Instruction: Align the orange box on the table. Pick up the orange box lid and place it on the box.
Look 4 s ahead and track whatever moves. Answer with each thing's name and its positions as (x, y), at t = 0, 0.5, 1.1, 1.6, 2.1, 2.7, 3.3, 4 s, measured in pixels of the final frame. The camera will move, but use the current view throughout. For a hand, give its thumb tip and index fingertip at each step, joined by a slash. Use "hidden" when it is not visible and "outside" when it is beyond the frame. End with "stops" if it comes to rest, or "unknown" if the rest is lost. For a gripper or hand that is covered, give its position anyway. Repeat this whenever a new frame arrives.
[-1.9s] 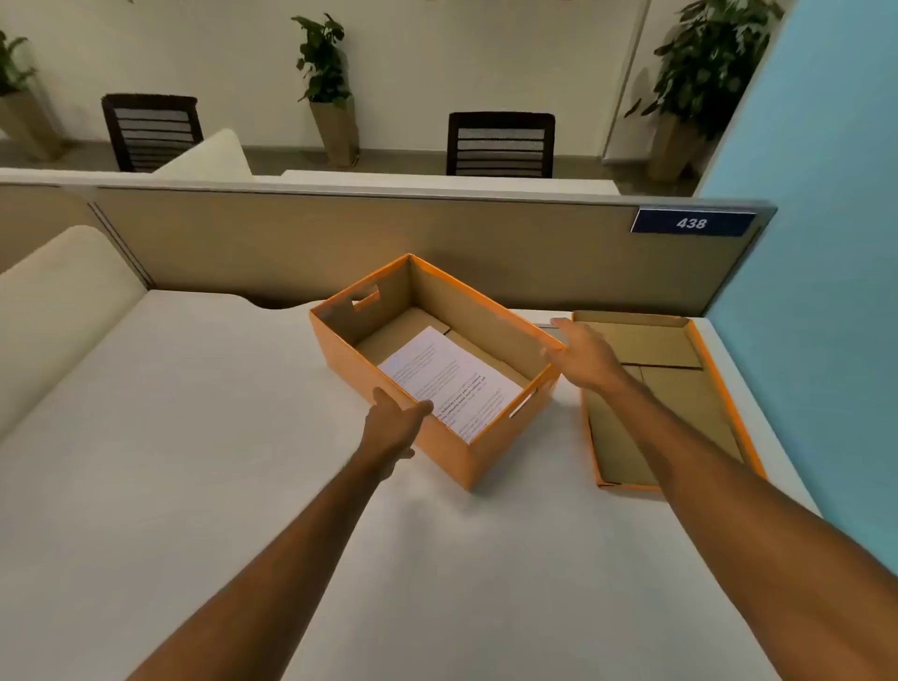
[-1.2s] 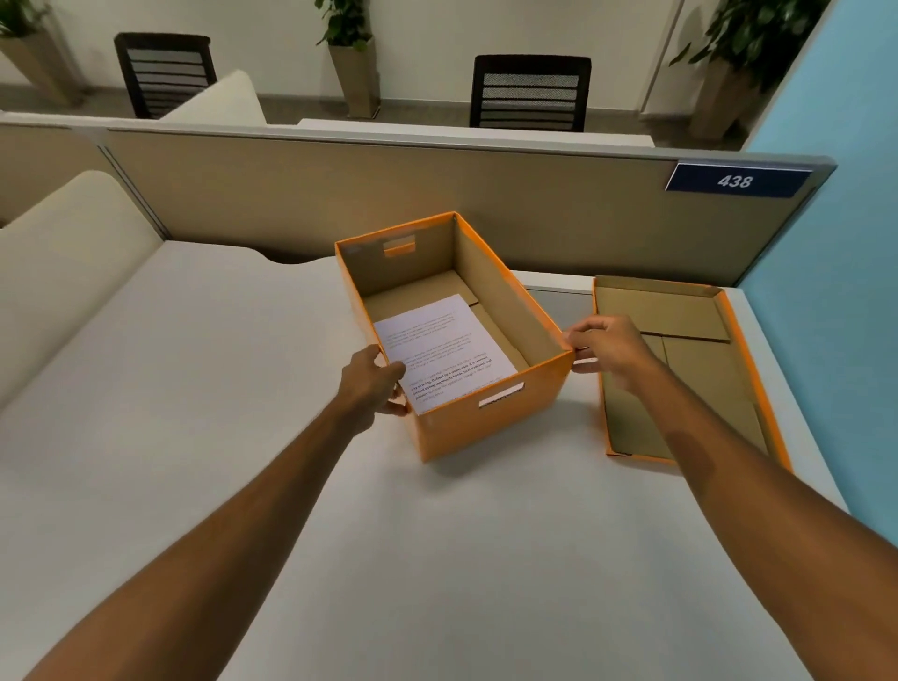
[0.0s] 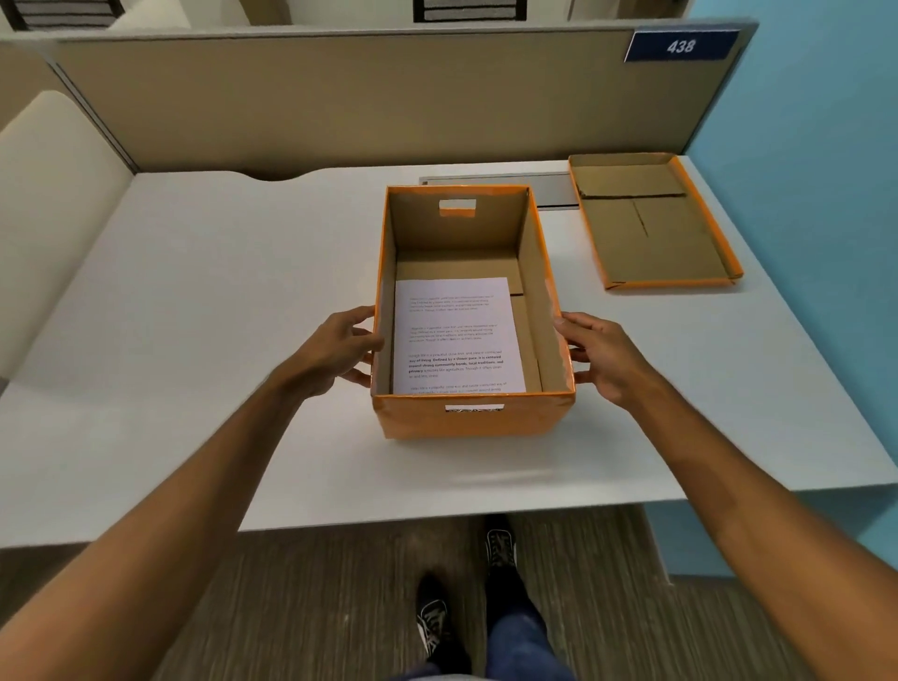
orange box lid: (648, 222) (648, 222) (648, 222) (648, 222) (648, 222) (649, 221) (675, 193) (722, 48)
left hand: (388, 338)/(386, 309) (387, 350)/(380, 318) (414, 312)/(383, 268) (543, 256)/(528, 222) (637, 225)/(620, 207) (615, 272)/(599, 264) (673, 216)/(660, 211) (746, 145)/(725, 120)
right hand: (557, 318)/(544, 315) (555, 325)/(542, 322) (571, 309)/(571, 309) (647, 273)/(645, 264) (704, 255)/(699, 247) (675, 282)/(668, 270) (687, 223)/(680, 222) (719, 99)/(718, 110)

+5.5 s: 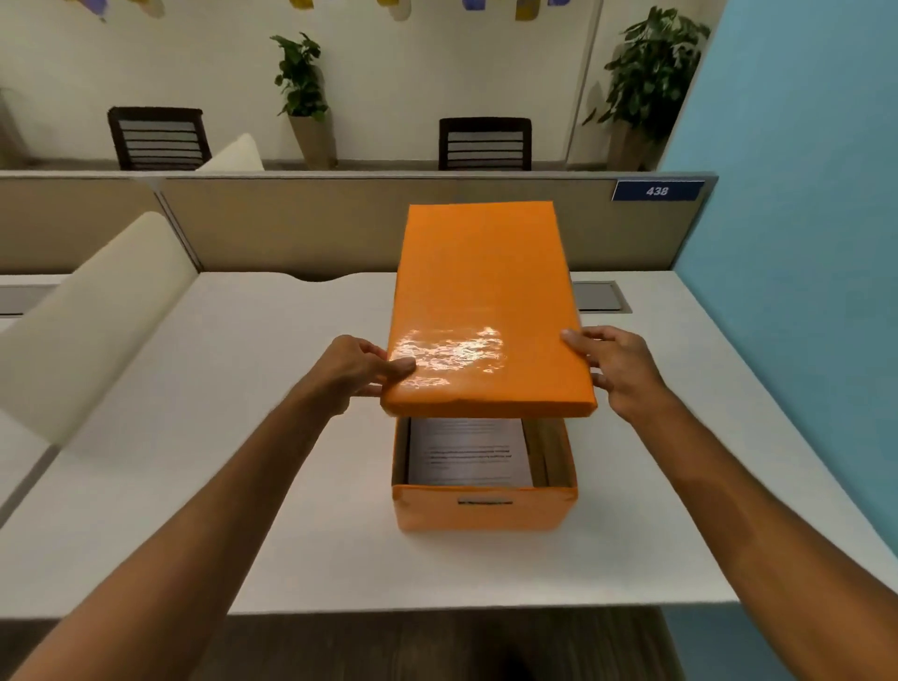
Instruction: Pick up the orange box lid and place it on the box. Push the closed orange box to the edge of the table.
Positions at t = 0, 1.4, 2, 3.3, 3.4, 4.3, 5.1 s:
orange cardboard box: (484, 477) (484, 477) (484, 477) hidden hidden (498, 448) (431, 394)
orange box lid: (485, 302) (478, 388) (478, 395) (477, 410) (476, 408) (477, 400) (410, 358)
left hand: (416, 360)/(397, 363) (419, 453)/(396, 445) (424, 383)/(409, 380) (414, 309)/(406, 329) (415, 317)/(404, 329) (413, 371)/(397, 365) (348, 340)/(335, 332)
right hand: (566, 329)/(576, 327) (554, 419)/(554, 411) (549, 375)/(554, 372) (533, 306)/(532, 324) (535, 317)/(532, 333) (552, 368)/(540, 381) (480, 331)/(473, 346)

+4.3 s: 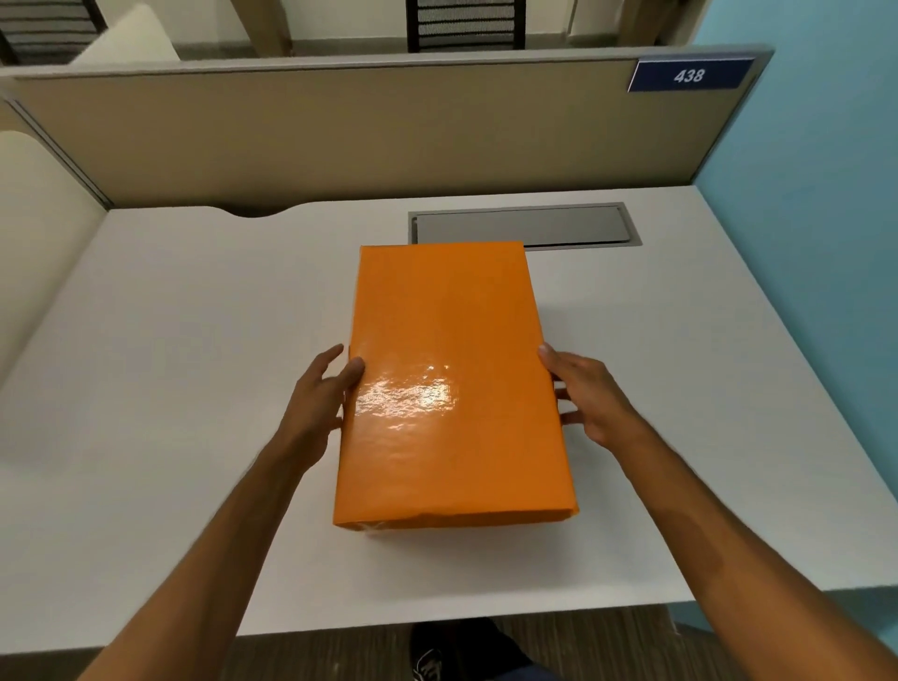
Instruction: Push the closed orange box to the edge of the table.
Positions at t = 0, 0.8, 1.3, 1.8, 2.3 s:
orange cardboard box: (456, 528) (375, 469) (206, 446) (69, 383) (54, 348)
orange box lid: (450, 376) (360, 326) (210, 309) (92, 262) (73, 240)
left hand: (362, 358)/(346, 344) (268, 323)/(255, 307) (106, 311)/(113, 293) outside/(9, 247) outside
right hand: (542, 347)/(527, 359) (447, 302)/(441, 315) (284, 297)/(298, 300) (145, 249)/(167, 258) (125, 227)/(152, 237)

